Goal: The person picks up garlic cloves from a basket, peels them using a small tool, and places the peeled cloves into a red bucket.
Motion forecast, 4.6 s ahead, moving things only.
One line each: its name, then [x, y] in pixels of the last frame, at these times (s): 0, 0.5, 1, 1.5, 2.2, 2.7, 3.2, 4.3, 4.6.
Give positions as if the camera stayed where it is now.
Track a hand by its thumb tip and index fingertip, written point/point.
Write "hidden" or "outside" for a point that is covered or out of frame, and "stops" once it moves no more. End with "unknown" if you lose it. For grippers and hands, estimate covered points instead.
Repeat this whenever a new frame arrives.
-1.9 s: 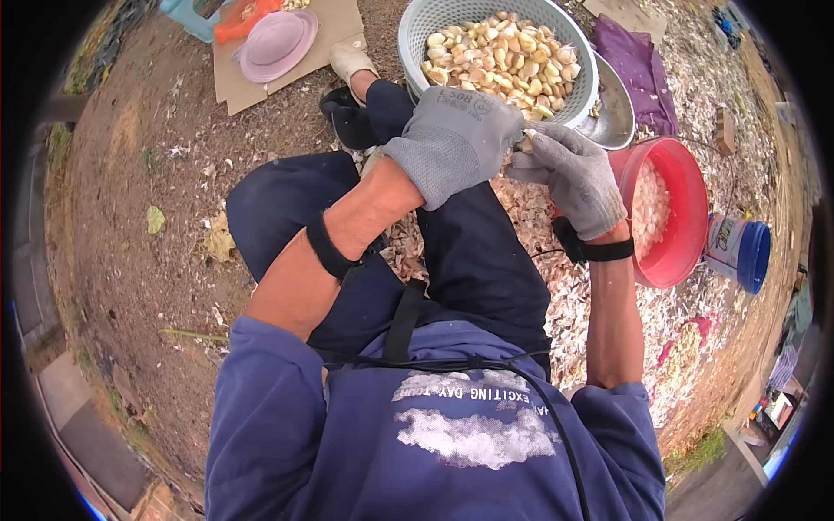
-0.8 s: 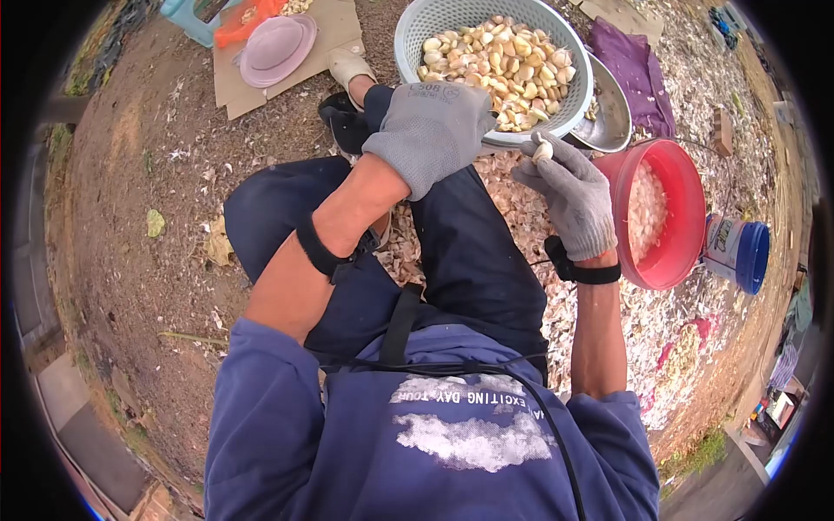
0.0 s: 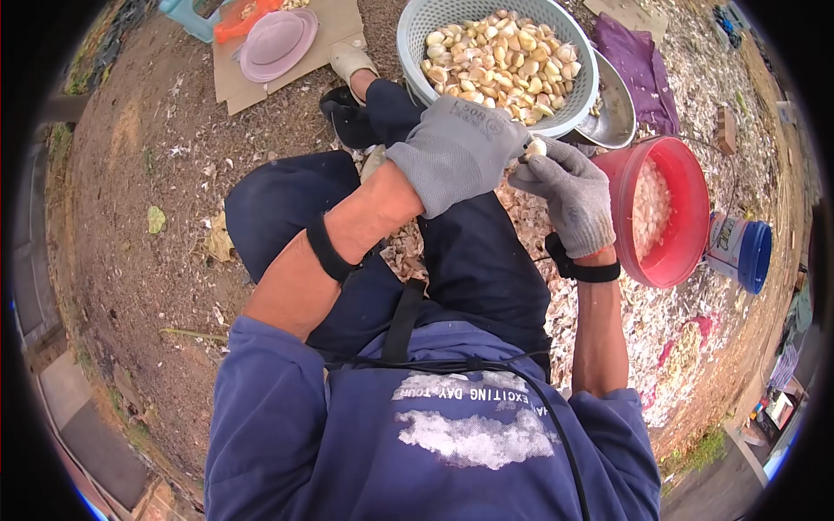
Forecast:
small metal peeling tool: [526, 142] [525, 143] [522, 141] [521, 149] [515, 169] [516, 168] [499, 136] hidden hidden
garlic clove: [536, 148] [531, 153] [534, 164] [534, 167] [529, 173] [530, 168] [558, 164] hidden hidden
left hand: [505, 150]/[503, 139] [495, 150]/[499, 141] [488, 140]/[489, 131] [514, 156]/[505, 144] [513, 162]/[510, 153] [509, 162]/[505, 154] [488, 130]/[479, 125] [495, 175]/[479, 168] [493, 175]/[482, 168]
right hand: [540, 152]/[531, 142] [535, 159]/[525, 147] [542, 169]/[529, 151] [543, 172]/[532, 156] [521, 188]/[522, 159] [534, 173]/[525, 159] [576, 168]/[558, 154] [549, 84]/[546, 74] [535, 81]/[537, 77]

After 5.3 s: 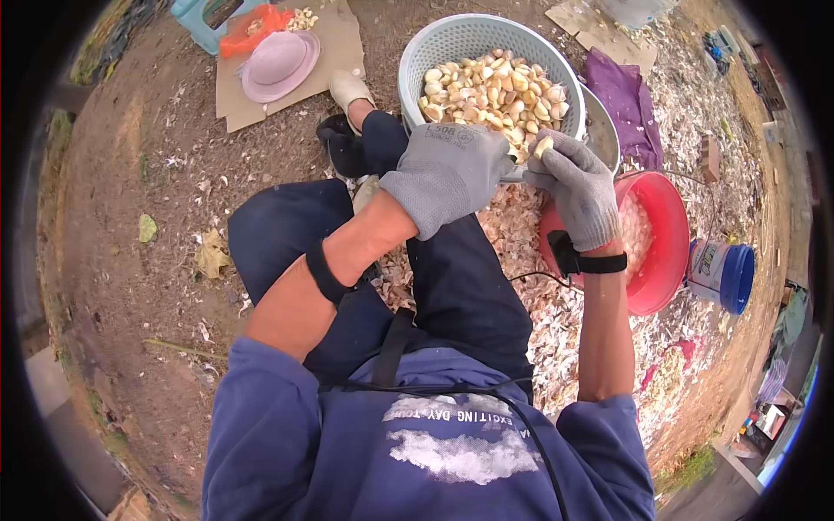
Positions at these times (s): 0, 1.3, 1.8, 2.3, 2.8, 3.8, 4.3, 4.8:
small metal peeling tool: [512, 158] [513, 176] [497, 177] [509, 174] [506, 185] [501, 195] [502, 186] [508, 188]
garlic clove: [543, 146] [526, 179] [521, 184] [519, 188] [511, 198] [510, 202] [510, 200] [520, 207]
left hand: [498, 164]/[484, 160] [495, 182]/[490, 174] [491, 158]/[482, 151] [499, 177]/[487, 166] [491, 190]/[485, 179] [493, 189]/[488, 180] [488, 183]/[485, 176] [497, 183]/[492, 174]
right hand: [551, 150]/[541, 136] [532, 183]/[517, 168] [528, 187]/[516, 171] [523, 195]/[519, 177] [509, 207]/[512, 179] [513, 211]/[513, 187] [511, 213]/[516, 179] [517, 209]/[515, 185]

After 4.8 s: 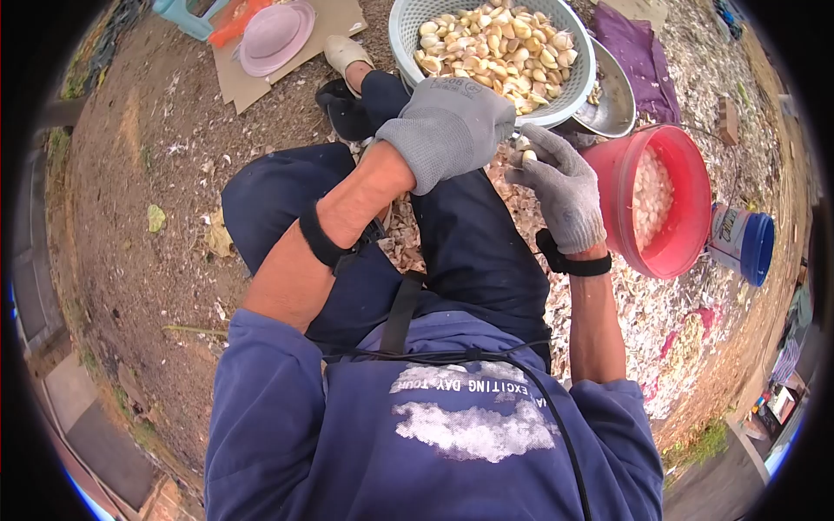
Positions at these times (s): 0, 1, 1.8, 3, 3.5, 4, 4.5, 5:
small metal peeling tool: [515, 135] [512, 158] hidden [471, 102] [428, 92] [432, 99] stops
left hand: [501, 130]/[496, 122] [497, 150]/[491, 144] [495, 144]/[483, 139] [462, 106]/[451, 95] [414, 102]/[412, 85] [416, 112]/[420, 91] stops
right hand: [526, 158]/[523, 134] [635, 140]/[642, 126] [532, 71]/[535, 65] [551, 152]/[549, 145] [491, 158]/[493, 155] [488, 169]/[499, 164] [481, 160]/[488, 158] [498, 164]/[503, 163]

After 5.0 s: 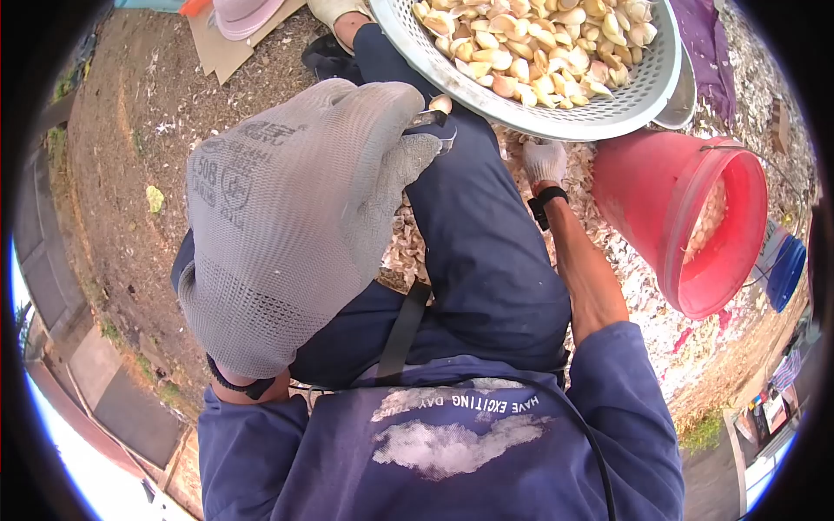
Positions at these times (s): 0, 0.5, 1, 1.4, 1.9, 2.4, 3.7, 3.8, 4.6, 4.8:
small metal peeling tool: [431, 124] [436, 131] [395, 145] [386, 164] [350, 170] [238, 248] [175, 274] [187, 278] [216, 245] [297, 292]
garlic clove: [440, 104] [440, 104] [440, 104] [440, 104] hidden hidden hidden hidden [440, 217] [475, 343]
left hand: [401, 150]/[404, 110] [417, 156]/[414, 118] [378, 162]/[378, 126] [373, 184]/[371, 151] [341, 202]/[336, 167] [242, 275]/[224, 242] [183, 275]/[180, 226] [193, 285]/[190, 234] [213, 264]/[203, 232] [290, 309]/[276, 279]
right hand: [529, 140]/[536, 136] [558, 159]/[563, 154] [560, 180]/[567, 190] [550, 192]/[563, 184] [554, 200]/[569, 182] [552, 188]/[551, 178] [400, 64]/[415, 61] [435, 97]/[447, 91] [498, 189]/[494, 162] [559, 267]/[546, 209]

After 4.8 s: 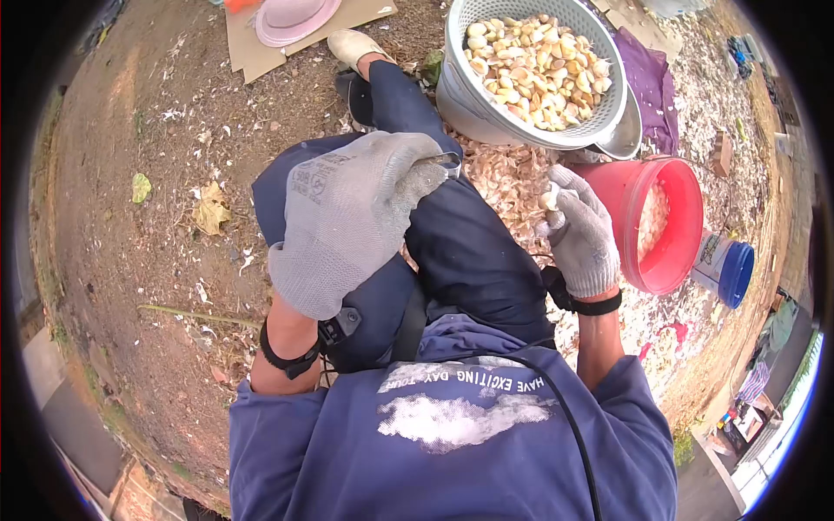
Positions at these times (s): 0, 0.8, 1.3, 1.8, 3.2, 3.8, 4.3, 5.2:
small metal peeling tool: [447, 162] [562, 260] [578, 270] [601, 258] [620, 242] [620, 219] [615, 232] [623, 188]
garlic clove: [549, 199] [591, 282] [609, 300] [626, 285] [647, 255] [643, 238] [632, 251] [633, 243]
left hand: [433, 177]/[430, 153] [558, 269]/[549, 252] [575, 277]/[567, 260] [595, 266]/[589, 245] [618, 231]/[618, 221] [616, 213]/[614, 201] [604, 225]/[603, 220] [621, 187]/[612, 173]
right hand: [568, 195]/[553, 171] [597, 263]/[582, 235] [601, 279]/[592, 250] [622, 270]/[612, 245] [640, 252]/[629, 225] [634, 237]/[628, 209] [624, 245]/[615, 220] [618, 242]/[616, 221]

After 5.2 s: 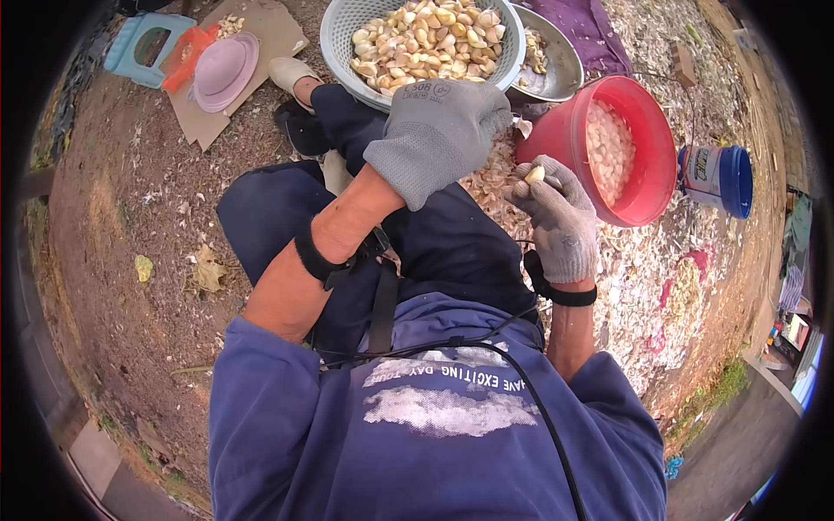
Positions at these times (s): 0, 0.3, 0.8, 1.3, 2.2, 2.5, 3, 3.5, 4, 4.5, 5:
small metal peeling tool: [513, 122] [513, 156] [516, 173] [506, 169] [508, 167] [502, 178] [506, 182] [483, 145] [486, 151] hidden hidden
garlic clove: [536, 175] [537, 171] [529, 174] [525, 176] [517, 177] [515, 183] [517, 182] [534, 176] [636, 153] hidden hidden
left hand: [508, 123]/[498, 113] [499, 158]/[492, 144] [500, 170]/[496, 159] [486, 156]/[492, 150] [501, 170]/[493, 158] [494, 172]/[488, 163] [500, 175]/[493, 168] [472, 142]/[465, 136] [468, 148]/[459, 144] [477, 150]/[460, 147] [462, 160]/[460, 156]
right hand: [541, 180]/[537, 160] [544, 179]/[539, 160] [536, 182]/[529, 161] [535, 185]/[526, 161] [517, 184]/[519, 166] [516, 193]/[516, 173] [516, 191]/[520, 169] [543, 179]/[535, 162] [641, 158]/[641, 148] [590, 126]/[585, 112] [478, 69]/[475, 64]

